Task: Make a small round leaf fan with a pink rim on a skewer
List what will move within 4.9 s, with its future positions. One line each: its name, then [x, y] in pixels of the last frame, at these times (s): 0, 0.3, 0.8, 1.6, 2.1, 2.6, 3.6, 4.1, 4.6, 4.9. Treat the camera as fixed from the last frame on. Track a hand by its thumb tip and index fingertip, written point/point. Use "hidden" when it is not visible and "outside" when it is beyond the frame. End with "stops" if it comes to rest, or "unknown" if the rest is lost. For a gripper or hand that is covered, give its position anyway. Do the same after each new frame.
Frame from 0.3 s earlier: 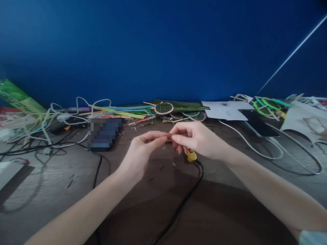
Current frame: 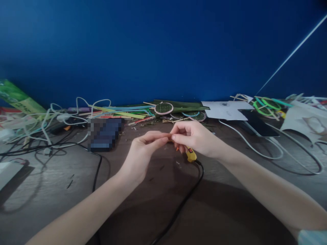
yellow hot glue gun: [189, 154] [189, 154] [189, 154] [162, 152] [134, 152] [128, 147] stops
thin green leaf strip: hidden hidden hidden hidden hidden hidden hidden [194, 116] [174, 145] [174, 147]
left hand: [170, 139]/[170, 136] [158, 131]/[159, 128] [189, 168]/[194, 160] [147, 173]/[158, 169] [115, 166]/[125, 158] [111, 162]/[119, 154] [180, 175]/[188, 168] [180, 174]/[187, 168] [183, 178]/[190, 172] [182, 177]/[184, 164]
right hand: [171, 139]/[172, 141] [184, 127]/[182, 130] [237, 91]/[234, 97] [229, 95]/[226, 96] [223, 101]/[218, 99] [221, 108]/[217, 104] [193, 122]/[194, 123] [194, 113]/[197, 113] [172, 151]/[178, 152] [174, 154]/[177, 147]

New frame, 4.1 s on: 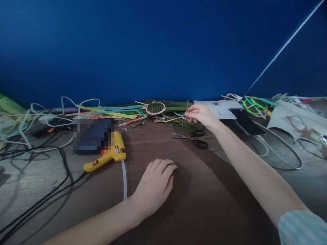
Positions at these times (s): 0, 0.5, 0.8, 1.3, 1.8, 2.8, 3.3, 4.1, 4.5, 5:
thin green leaf strip: [185, 116] [164, 147] stops
thin green leaf strip: hidden hidden hidden hidden hidden hidden hidden hidden [183, 129] [171, 145]
right hand: [185, 114]/[187, 114] [163, 153]/[169, 154] [165, 156]/[168, 148] [173, 139]/[179, 136] [175, 139]/[169, 134] [203, 119]/[196, 116] [187, 128]/[190, 130] [184, 129]/[186, 130] [184, 128]/[187, 129] [172, 144]/[174, 143]

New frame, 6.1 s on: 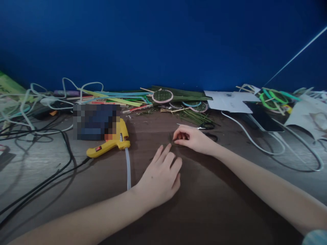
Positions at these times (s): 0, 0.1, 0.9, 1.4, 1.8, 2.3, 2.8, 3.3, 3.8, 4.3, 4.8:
thin green leaf strip: hidden hidden hidden hidden hidden hidden hidden hidden hidden [203, 113] [200, 121]
left hand: [177, 173]/[180, 162] [176, 173]/[179, 163] [176, 172]/[177, 151] [176, 171]/[176, 150] [176, 171]/[177, 151] [176, 172]/[177, 152] [176, 172]/[176, 151] stops
right hand: [175, 142]/[175, 141] [175, 142]/[176, 141] [180, 134]/[176, 137] [201, 113]/[197, 108] [212, 102]/[209, 109] [215, 106]/[211, 105] [205, 115]/[206, 115] [203, 115]/[204, 117] [203, 115]/[203, 117] [204, 111]/[205, 113] [198, 113]/[203, 104]

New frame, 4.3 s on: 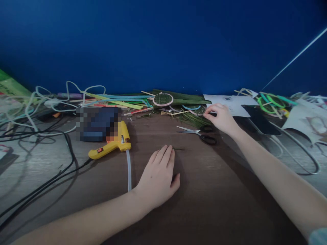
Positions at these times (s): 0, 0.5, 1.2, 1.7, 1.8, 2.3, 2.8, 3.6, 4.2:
thin green leaf strip: [202, 116] [199, 124] [173, 144] stops
thin green leaf strip: hidden hidden hidden hidden hidden hidden hidden [191, 124] [185, 125]
right hand: [204, 114]/[205, 116] [198, 116]/[203, 107] [174, 145]/[173, 144] [174, 142]/[174, 142] [174, 143]/[174, 142] [173, 143]/[174, 142] [174, 143]/[174, 143] [193, 125]/[194, 126] [185, 124]/[186, 123]

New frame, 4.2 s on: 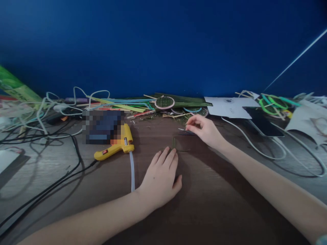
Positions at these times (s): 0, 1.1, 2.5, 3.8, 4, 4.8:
thin green leaf strip: [186, 127] [170, 137] [174, 140] [175, 141] [173, 143] [175, 145]
right hand: [187, 126]/[188, 125] [177, 136]/[175, 138] [176, 137]/[175, 137] [177, 140]/[175, 136] [175, 143]/[173, 139] [176, 145]/[180, 142]

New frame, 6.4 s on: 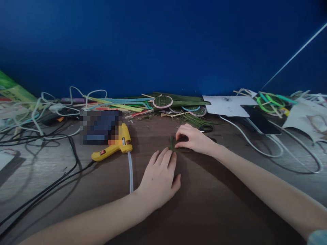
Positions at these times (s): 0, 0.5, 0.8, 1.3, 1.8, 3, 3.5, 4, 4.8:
right hand: [175, 146]/[180, 142] [175, 146]/[179, 142] [175, 146]/[179, 143] [173, 144]/[178, 144] [172, 147]/[177, 145] [178, 138]/[180, 142] [177, 143]/[179, 145] [195, 122]/[194, 120] [201, 117]/[200, 117]

